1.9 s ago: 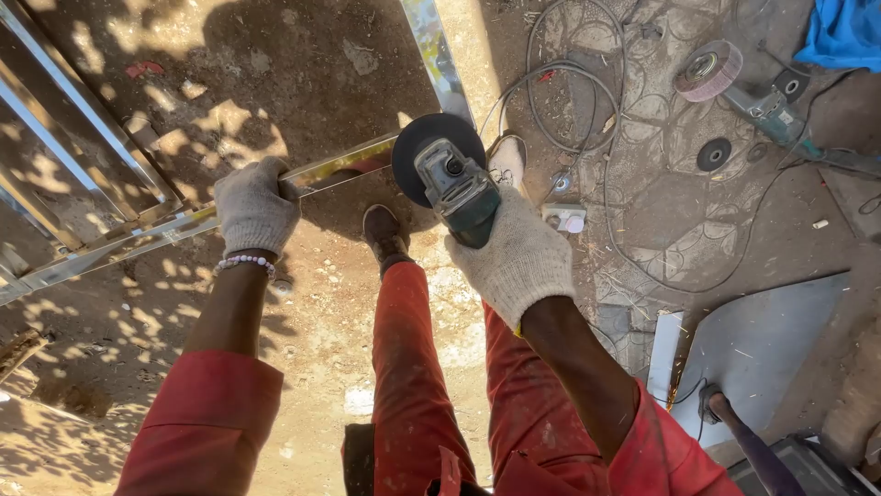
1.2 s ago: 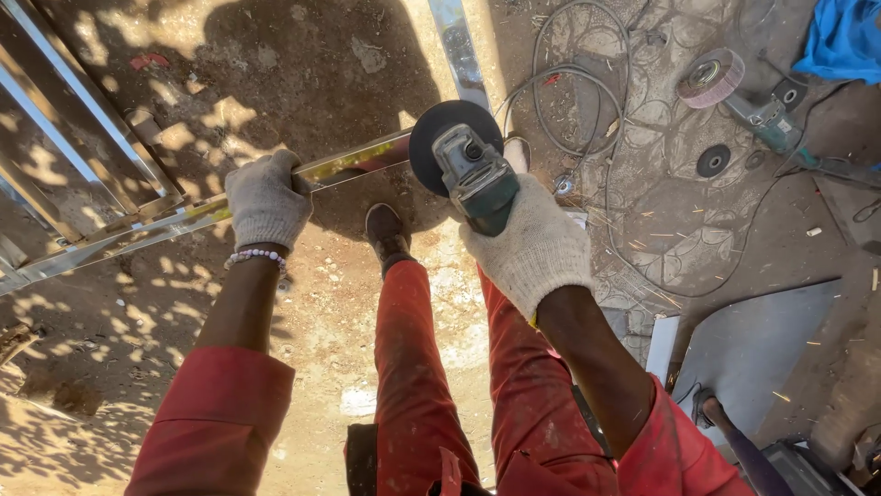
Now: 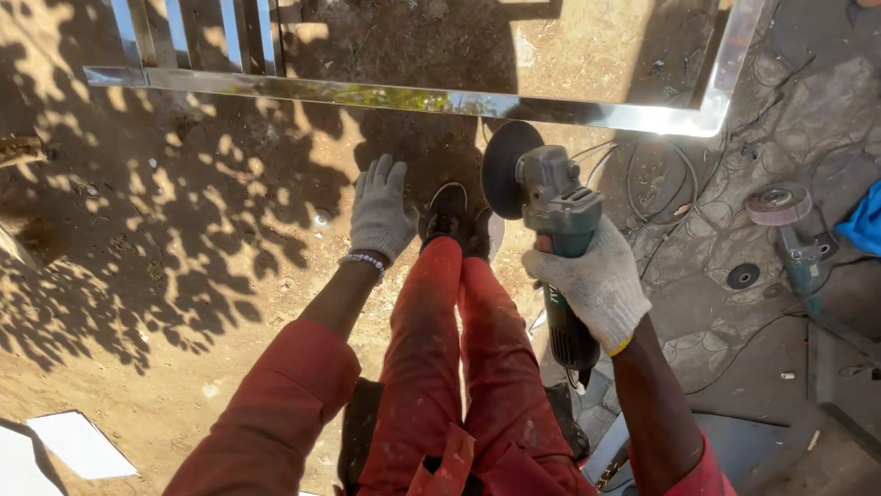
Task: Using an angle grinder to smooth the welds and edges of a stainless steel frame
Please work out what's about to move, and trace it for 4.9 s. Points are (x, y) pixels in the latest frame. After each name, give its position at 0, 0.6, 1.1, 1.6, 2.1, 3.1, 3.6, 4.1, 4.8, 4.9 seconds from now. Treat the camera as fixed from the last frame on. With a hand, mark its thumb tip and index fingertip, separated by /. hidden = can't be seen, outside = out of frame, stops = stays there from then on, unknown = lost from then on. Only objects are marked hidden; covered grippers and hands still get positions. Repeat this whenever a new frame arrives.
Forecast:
green angle grinder with black disc: (557, 214) (258, 195) (131, 108) (134, 92) (124, 94) (126, 102) (131, 108) (128, 117) (126, 100) (131, 99)
stainless steel tube frame: (399, 83) (399, 83) (350, 88) (294, 87) (168, 72) stops
left hand: (407, 211)/(403, 169) (139, 195)/(103, 162) (130, 97)/(122, 37) (144, 78)/(151, 73) (120, 203)/(121, 195) (153, 307)/(160, 290) (156, 307)/(164, 293) stops
right hand: (515, 261)/(542, 239) (222, 239)/(286, 218) (111, 146)/(159, 141) (109, 127)/(154, 126) (87, 120)/(144, 136) (92, 132)/(141, 137) (96, 137)/(145, 143) (96, 148)/(145, 149) (100, 132)/(142, 134) (103, 131)/(145, 135)

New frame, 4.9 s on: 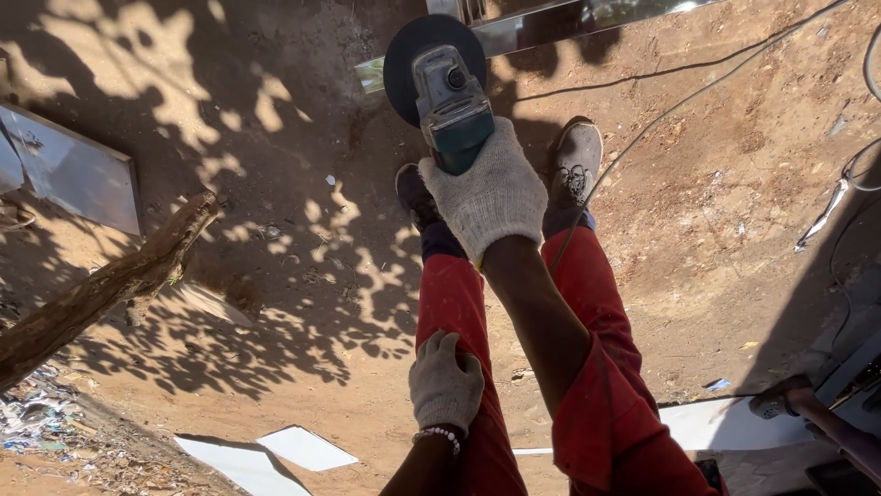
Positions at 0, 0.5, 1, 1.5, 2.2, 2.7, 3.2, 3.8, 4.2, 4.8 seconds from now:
green angle grinder with black disc: (447, 96) (438, 97) (438, 96) (457, 109) (442, 98) (442, 97) (439, 115) (416, 114) (407, 98) (411, 81)
right hand: (424, 160)/(466, 145) (418, 162)/(463, 145) (422, 163)/(466, 141) (435, 170)/(479, 155) (418, 160)/(462, 144) (416, 161)/(458, 145) (411, 175)/(457, 160) (400, 177)/(440, 156) (385, 162)/(428, 141) (383, 145)/(430, 127)

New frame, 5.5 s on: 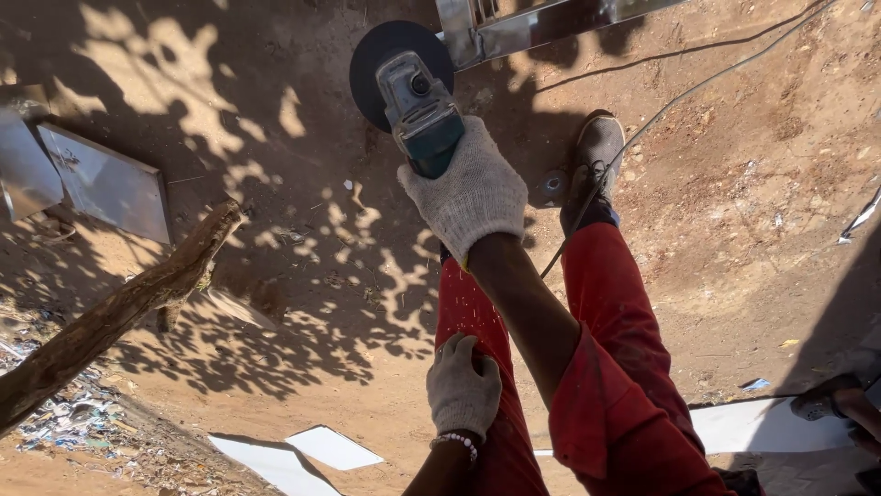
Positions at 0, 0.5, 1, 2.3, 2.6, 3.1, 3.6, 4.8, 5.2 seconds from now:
green angle grinder with black disc: (416, 102) (429, 112) (421, 120) (465, 172) (693, 192) outside outside hidden hidden
stainless steel tube frame: (551, 21) (551, 21) (551, 21) (551, 21) (551, 21) outside outside outside hidden
left hand: (487, 356)/(475, 338) (487, 357)/(473, 338) (487, 358)/(474, 339) (475, 350)/(458, 331) (461, 317)/(442, 295) outside outside unknown
right hand: (400, 167)/(439, 142) (409, 177)/(451, 150) (403, 183)/(439, 161) (447, 236)/(478, 214) (658, 261)/(677, 244) outside outside unknown

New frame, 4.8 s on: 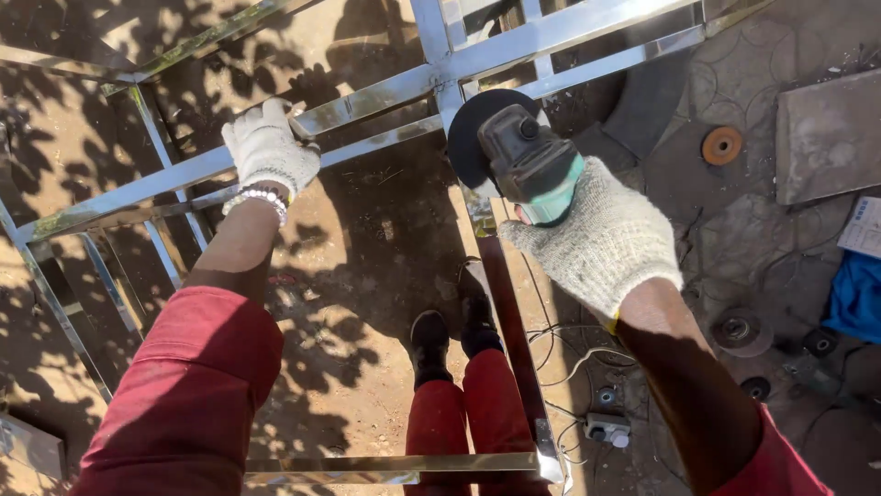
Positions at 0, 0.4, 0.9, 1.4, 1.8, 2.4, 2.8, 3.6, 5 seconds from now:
green angle grinder with black disc: (523, 158) (458, 118) (449, 130) (452, 141) (441, 116) (441, 118) (447, 99) (456, 113) (461, 116)
stainless steel tube frame: (372, 179) (365, 175) (356, 174) (349, 176) (348, 177) (352, 179) (351, 180) (353, 174) (356, 174)
left hand: (309, 151)/(287, 120) (280, 166)/(297, 108) (292, 164)/(294, 151) (257, 170)/(294, 112) (264, 169)/(287, 112) (279, 112)/(281, 154) (264, 182)/(280, 111) (269, 173)/(279, 109) (265, 172)/(270, 148)
right hand: (505, 227)/(560, 186) (453, 181)/(488, 156) (436, 191)/(498, 170) (440, 206)/(501, 178) (430, 184)/(483, 130) (428, 184)/(486, 118) (436, 168)/(498, 132) (449, 183)/(510, 141) (448, 187)/(516, 150)

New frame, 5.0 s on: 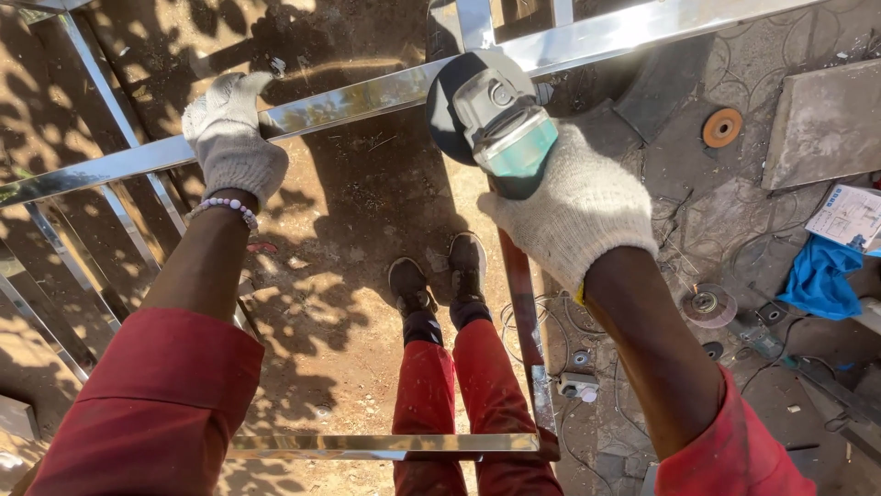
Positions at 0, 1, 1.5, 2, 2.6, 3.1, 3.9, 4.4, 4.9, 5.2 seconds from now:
green angle grinder with black disc: (498, 120) (469, 95) (478, 125) (494, 98) (485, 146) (549, 212) (727, 358) (856, 237) outside outside
stainless steel tube frame: (351, 145) (349, 148) (348, 142) (350, 145) (350, 144) (352, 145) (360, 182) (417, 129) (457, 80) (461, 77)
left hand: (254, 149)/(258, 120) (253, 150)/(263, 77) (245, 157)/(265, 83) (244, 154)/(264, 84) (240, 165)/(265, 84) (232, 71)/(234, 78) (471, 194)/(455, 199) (489, 217)/(467, 210) (492, 232)/(462, 216) (497, 233)/(467, 214)
right hand: (482, 202)/(552, 160) (459, 177)/(517, 110) (470, 207)/(532, 160) (477, 182)/(543, 133) (477, 224)/(536, 175) (512, 281)/(547, 256) (683, 387)/(687, 372) (805, 250)/(837, 235) outside outside

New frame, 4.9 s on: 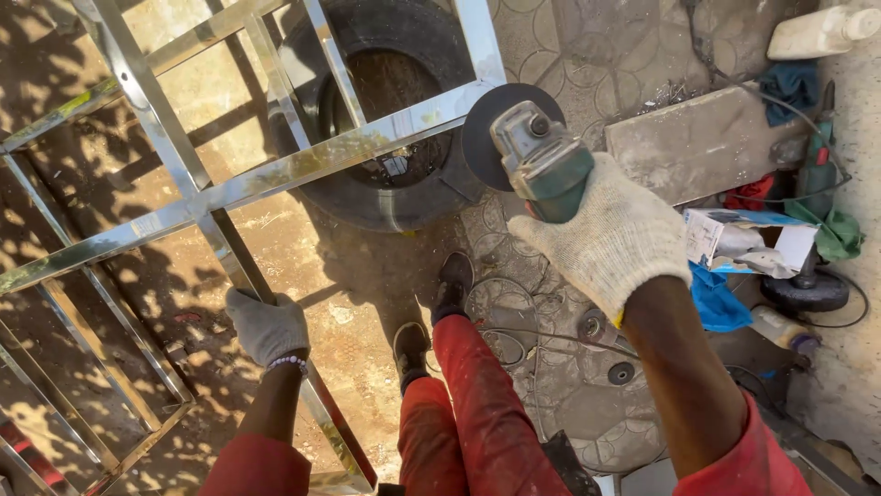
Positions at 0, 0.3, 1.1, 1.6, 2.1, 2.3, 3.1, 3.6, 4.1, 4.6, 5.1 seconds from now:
green angle grinder with black disc: (534, 154) (495, 142) (456, 133) (472, 117) (467, 154) (457, 150) (444, 127) (547, 249) (588, 211) (530, 144) (529, 122)
stainless steel tube frame: (207, 207) (209, 204) (196, 189) (192, 204) (189, 198) (187, 196) (183, 183) (210, 132) (252, 112) (230, 122) (255, 106)
left hand: (281, 305)/(249, 297) (282, 306)/(252, 295) (320, 219)/(266, 164) (327, 192)/(309, 170) (321, 191)/(291, 168) (317, 188)/(287, 168) (315, 181)/(279, 166) (294, 180)/(266, 162) (329, 173)/(300, 136) (326, 211)/(289, 162) (346, 182)/(319, 140)
right hand: (512, 221)/(574, 182) (484, 206)/(543, 170) (445, 189)/(503, 168) (443, 179)/(506, 157) (452, 206)/(504, 195) (440, 203)/(484, 191) (405, 226)/(459, 197) (497, 291)/(520, 276) (568, 242)/(577, 229) (519, 169)/(526, 161) (505, 142)/(520, 140)

